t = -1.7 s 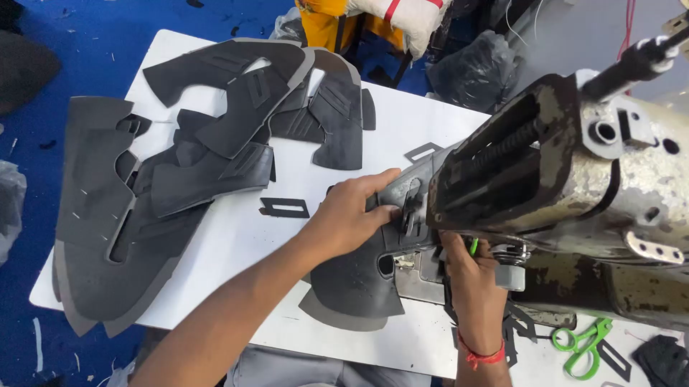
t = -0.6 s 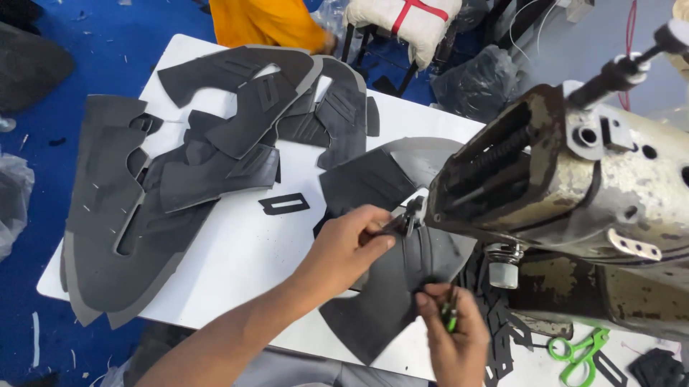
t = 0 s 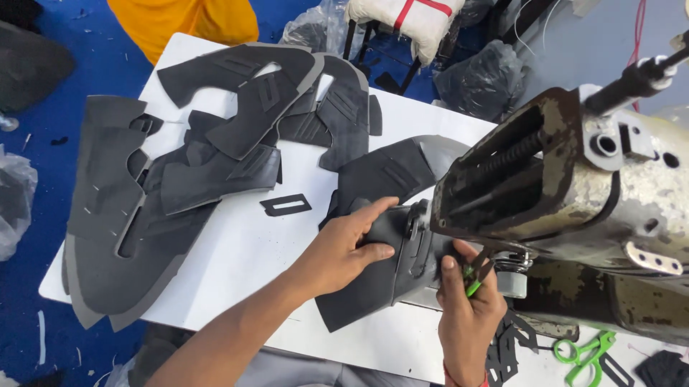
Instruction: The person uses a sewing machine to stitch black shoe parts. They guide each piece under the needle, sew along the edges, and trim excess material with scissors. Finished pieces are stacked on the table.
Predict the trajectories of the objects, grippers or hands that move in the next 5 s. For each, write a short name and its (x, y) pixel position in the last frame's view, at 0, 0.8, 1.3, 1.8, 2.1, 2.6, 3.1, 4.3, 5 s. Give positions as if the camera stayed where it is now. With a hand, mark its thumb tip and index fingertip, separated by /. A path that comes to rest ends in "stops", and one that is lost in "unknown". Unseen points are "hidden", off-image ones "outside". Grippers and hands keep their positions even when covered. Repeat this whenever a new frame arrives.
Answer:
green-handled thread snips: (478, 274) (484, 286) (375, 323) (395, 332) (414, 346) (435, 331) hidden outside (456, 380)
black shoe upper with grey edge: (390, 226) (382, 202) stops
black shoe upper with grey edge: (121, 215) (121, 215) (121, 215) (121, 215) (121, 215) (132, 216) (399, 365) (423, 353) (440, 326)
bunch of stitched black shoe uppers: (267, 113) (267, 113) (267, 113) (279, 102) (325, 90) hidden hidden hidden hidden
small black slotted patch: (285, 204) (302, 210) (350, 323) (358, 338) (374, 339) (397, 321) hidden (421, 356) (415, 341)
left hand: (392, 254)/(395, 200) (314, 172)/(315, 150) (348, 328)/(342, 312) (285, 136)/(302, 155) (329, 122)/(323, 115) (128, 238)/(61, 232) (354, 370)/(346, 337) (411, 352)/(418, 312) (409, 347)/(404, 305)
right hand: (447, 262)/(454, 245) (462, 272)/(451, 279) (349, 324)/(358, 316) (372, 336)/(376, 325) (395, 341)/(397, 338) (407, 332)/(405, 327) (471, 360)/(476, 354) (475, 370)/(473, 351) (417, 373)/(425, 346)

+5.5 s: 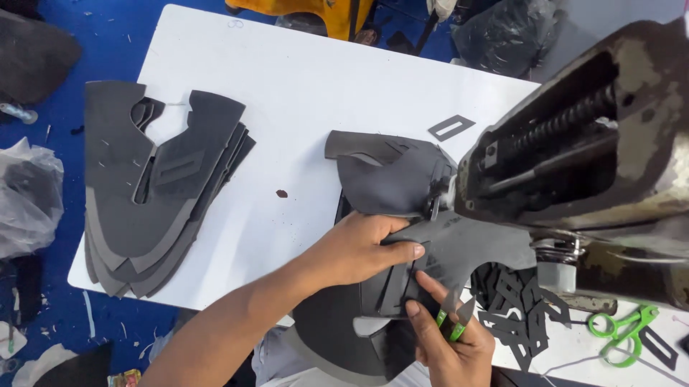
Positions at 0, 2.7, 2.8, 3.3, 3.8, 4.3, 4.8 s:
green-handled thread snips: (454, 314) hidden hidden (362, 246) (334, 230) (369, 295) (351, 259)
black shoe upper with grey edge: (390, 174) (337, 166) (349, 180) (254, 71) (275, 119) (316, 157) (319, 153)
black shoe upper with grey edge: (409, 285) (437, 260) stops
small black slotted patch: (401, 282) (394, 221) stops
left hand: (418, 250)/(408, 245) (353, 124)/(346, 137) (361, 115)/(355, 136) (313, 154)/(332, 132) (309, 177)/(328, 135) (398, 139)/(430, 111) (359, 198)/(337, 181)
right hand: (410, 310)/(421, 281) (422, 362)/(402, 361) (403, 344)/(384, 348) (362, 255)/(355, 265) (336, 221)/(322, 243) (348, 297)/(362, 268) (392, 274)/(376, 275)

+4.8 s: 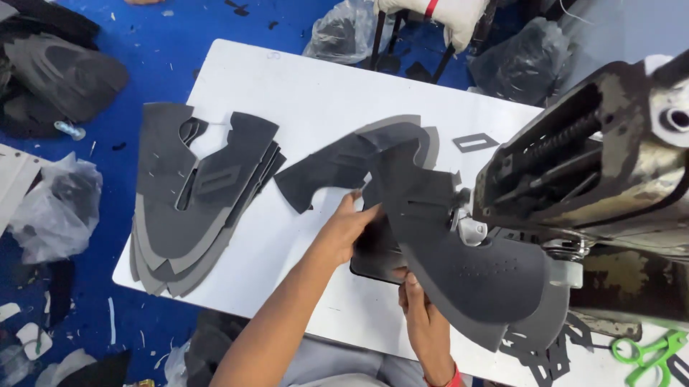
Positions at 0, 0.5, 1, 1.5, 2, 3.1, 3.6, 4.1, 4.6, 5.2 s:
green-handled thread snips: (377, 259) (363, 229) (399, 301) (510, 269) (502, 279) (479, 296) (525, 273) (516, 256) (525, 238) (504, 270)
black shoe upper with grey edge: (350, 161) (313, 166) (308, 94) stops
black shoe upper with grey edge: (458, 253) (458, 253) (478, 255) (423, 263) (429, 258) (404, 239) (448, 263) (429, 244) (416, 219) (457, 209)
small black slotted patch: (426, 209) (426, 209) (423, 214) (427, 241) (438, 227) (457, 241) (468, 251) (463, 218) (455, 199) (480, 233)
left hand: (385, 205)/(363, 189) (328, 218)/(305, 152) (427, 186)/(434, 130) (446, 255)/(440, 212) (450, 251)/(436, 197) (435, 343)/(423, 335) (441, 259)/(432, 214) (441, 222)/(434, 183) (452, 186)/(466, 151) (452, 259)/(439, 222)
right hand: (413, 277)/(397, 279) (364, 235)/(355, 249) (371, 293)/(405, 249) (483, 259)/(486, 237) (472, 264)/(484, 240) (455, 279)/(479, 243) (492, 267)/(495, 242) (486, 242)/(490, 227) (508, 220)/(513, 216) (519, 258)/(524, 259)

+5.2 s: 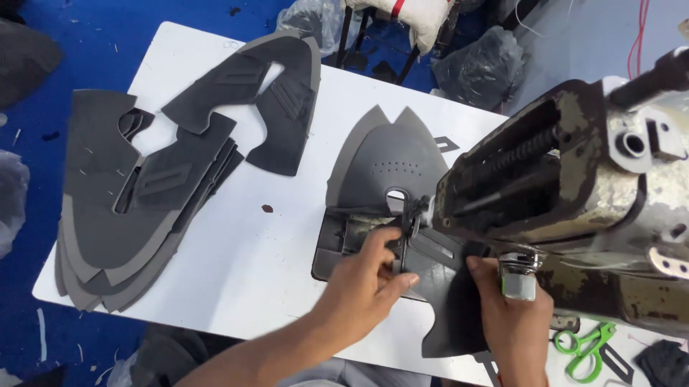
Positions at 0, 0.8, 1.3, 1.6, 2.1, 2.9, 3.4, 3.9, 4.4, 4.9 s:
green-handled thread snips: (461, 276) (437, 317) (472, 262) (479, 245) (487, 264) (497, 290) (455, 339) (489, 374) (460, 345) (487, 352)
black shoe upper with grey edge: (415, 220) (399, 243) (383, 219) (390, 207) (415, 192) (399, 200) stops
black shoe upper with grey edge: (129, 191) (129, 191) (129, 191) (129, 191) (129, 191) (113, 188) (126, 288) (416, 382) (411, 369) (411, 357)
small black slotted patch: (436, 247) (411, 270) (409, 232) (416, 206) (431, 190) stops
small black slotted patch: hidden hidden hidden hidden hidden hidden (401, 331) (424, 385) (412, 362) (399, 346)
left hand: (412, 269)/(398, 232) (391, 272)/(385, 214) (392, 237)/(388, 181) (399, 214)/(401, 158) (374, 191)/(363, 165) (116, 212)/(55, 188) (102, 289)/(80, 279) (399, 359)/(411, 323) (404, 371)/(414, 326) (391, 345)/(398, 321)
right hand: (475, 264)/(480, 263) (415, 306)/(425, 284) (443, 246)/(444, 237) (455, 243)/(451, 220) (538, 215)/(525, 201) (479, 278)/(478, 276) (428, 343)/(425, 331) (449, 379)/(470, 340) (425, 351)/(441, 326) (461, 344)/(452, 334)

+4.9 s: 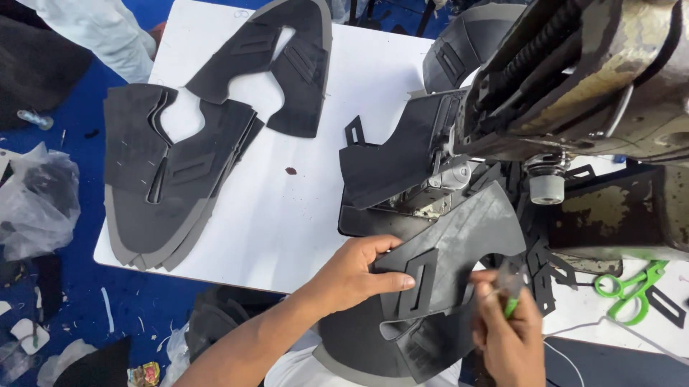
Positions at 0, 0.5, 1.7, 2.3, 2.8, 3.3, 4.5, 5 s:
green-handled thread snips: (511, 292) (460, 301) (462, 212) (466, 204) (471, 203) hidden (361, 215) (345, 191)
black shoe upper with grey edge: (411, 140) (411, 140) (411, 140) (411, 140) (411, 140) (331, 11) (267, 118) (262, 134)
black shoe upper with grey edge: (431, 290) (433, 283) (385, 221) (376, 211) (386, 197) (435, 185) stops
small black slotted patch: (442, 120) (442, 120) hidden hidden hidden hidden (292, 103) (279, 119)
small black slotted patch: (419, 284) (417, 281) (401, 195) (401, 170) (409, 143) (394, 153) stops
left hand: (411, 283)/(417, 263) (414, 277)/(413, 252) (416, 172)/(410, 165) (418, 186)/(410, 129) (406, 157)/(404, 123) (404, 150)/(373, 123) (276, 98)/(264, 96) (259, 128)/(247, 129)
right hand: (483, 285)/(475, 278) (426, 306)/(428, 280) (422, 217)/(423, 198) (427, 204)/(448, 201) (452, 191)/(463, 191) (388, 329)/(394, 324) (371, 195)/(345, 217) (353, 161)/(331, 187)

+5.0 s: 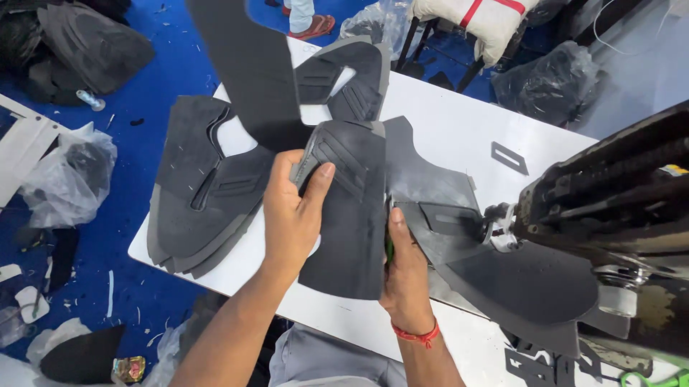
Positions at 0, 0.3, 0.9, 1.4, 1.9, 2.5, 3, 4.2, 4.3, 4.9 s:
green-handled thread snips: (389, 234) (364, 241) (497, 316) (504, 305) (510, 272) (521, 340) (530, 296) (529, 260) (551, 264) (556, 288)
black shoe upper with grey edge: (328, 172) (263, 163) (378, 91) stops
black shoe upper with grey edge: (484, 253) (484, 253) (460, 262) (451, 264) (456, 237) (422, 251) (458, 272) (436, 225) (430, 223) (470, 221)
small black slotted patch: (344, 159) (266, 157) (366, 110) stops
small black slotted patch: (450, 219) (450, 219) (457, 236) (460, 233) (473, 210) (461, 258) (487, 262) (485, 203) (484, 202) (487, 249)
left hand: (326, 165)/(312, 163) (255, 162)/(242, 149) (455, 264)/(451, 211) (463, 265)/(453, 215) (457, 229)/(454, 185) (433, 307)/(424, 321) (459, 266)/(458, 217) (469, 195)/(484, 163) (476, 193)/(502, 166) (467, 262)/(455, 238)
right hand: (402, 208)/(377, 228) (368, 230)/(359, 262) (472, 297)/(509, 266) (477, 286)/(505, 262) (489, 253)/(495, 252) (497, 317)/(504, 307) (497, 288)/(506, 262) (518, 252)/(516, 244) (539, 245)/(541, 236) (527, 271)/(533, 277)

